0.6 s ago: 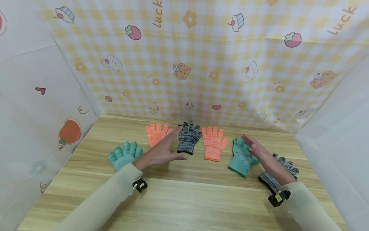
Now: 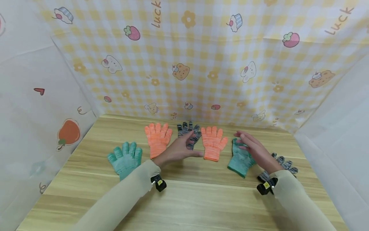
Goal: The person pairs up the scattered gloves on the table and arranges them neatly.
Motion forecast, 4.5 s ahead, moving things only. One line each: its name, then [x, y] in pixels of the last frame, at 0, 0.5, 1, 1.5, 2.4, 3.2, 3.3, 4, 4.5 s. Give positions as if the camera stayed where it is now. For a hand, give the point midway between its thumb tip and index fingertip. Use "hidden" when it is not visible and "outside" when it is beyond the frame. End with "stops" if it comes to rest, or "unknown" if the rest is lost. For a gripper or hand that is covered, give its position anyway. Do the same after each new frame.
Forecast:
left hand: [196, 140] [202, 142] [205, 144] [205, 156] [204, 158] [202, 157] [202, 157] [202, 157] [204, 154]
right hand: [239, 134] [230, 129] [223, 129] [222, 133] [220, 137] [222, 137] [223, 137] [228, 132] [226, 132]

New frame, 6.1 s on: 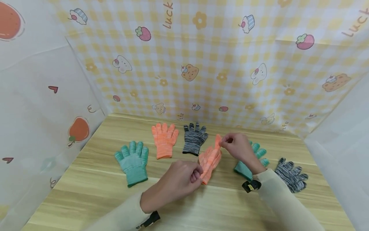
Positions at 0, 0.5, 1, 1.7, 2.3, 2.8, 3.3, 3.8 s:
orange knit glove: [210, 161] [205, 169] [201, 175] [201, 180] [204, 180] [204, 180] [204, 183] [204, 184]
left hand: [199, 177] [195, 188] [193, 194] [193, 200] [194, 200] [196, 190] [196, 195] [196, 196]
right hand: [219, 144] [214, 151] [211, 158] [209, 163] [212, 165] [211, 157] [206, 157] [206, 159]

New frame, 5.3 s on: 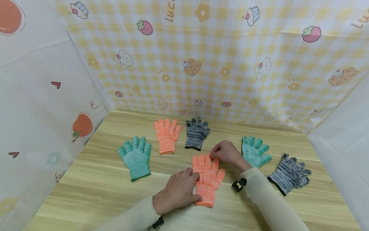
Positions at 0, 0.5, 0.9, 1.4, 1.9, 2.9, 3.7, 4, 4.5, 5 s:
orange knit glove: [167, 136] [167, 136] [167, 136] [167, 136] [167, 136] [168, 138] [171, 145] stops
left hand: [199, 192] [198, 191] [189, 169] [166, 151] [158, 147] [159, 154] [162, 163] [161, 166] stops
right hand: [209, 156] [208, 152] [205, 146] [196, 142] [186, 136] [179, 131] [180, 132] [179, 135] [179, 134] [175, 131]

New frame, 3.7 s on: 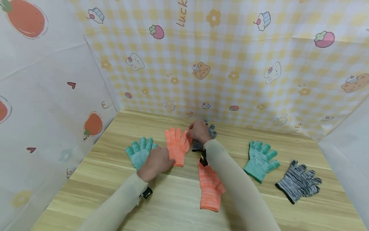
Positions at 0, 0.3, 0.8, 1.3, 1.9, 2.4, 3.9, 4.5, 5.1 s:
orange knit glove: [178, 147] [177, 149] [177, 149] [177, 150] [177, 148] [180, 146] [202, 159] [211, 170] [212, 177]
left hand: [168, 164] [168, 167] [168, 166] [167, 167] [167, 165] [167, 163] [190, 176] [200, 188] [202, 194]
right hand: [188, 134] [186, 137] [186, 136] [182, 133] [183, 129] [185, 125] [209, 135] [218, 145] [219, 150]

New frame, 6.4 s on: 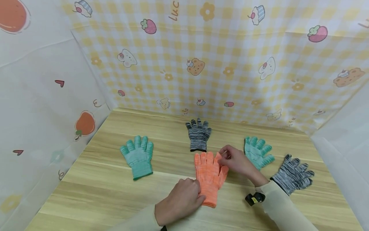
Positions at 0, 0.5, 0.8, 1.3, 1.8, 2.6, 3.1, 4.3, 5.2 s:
right hand: [218, 157] [221, 163] [223, 164] [219, 157] [218, 157] [210, 156] [210, 155] [204, 158] [205, 154]

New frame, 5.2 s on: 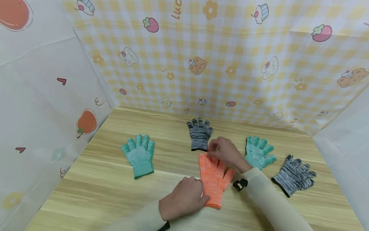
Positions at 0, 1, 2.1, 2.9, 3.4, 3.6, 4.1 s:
left hand: [202, 199] [189, 154] [191, 147] [190, 146] [189, 145] [188, 144] [189, 141]
right hand: [206, 153] [212, 131] [206, 130] [207, 127] [206, 125] stops

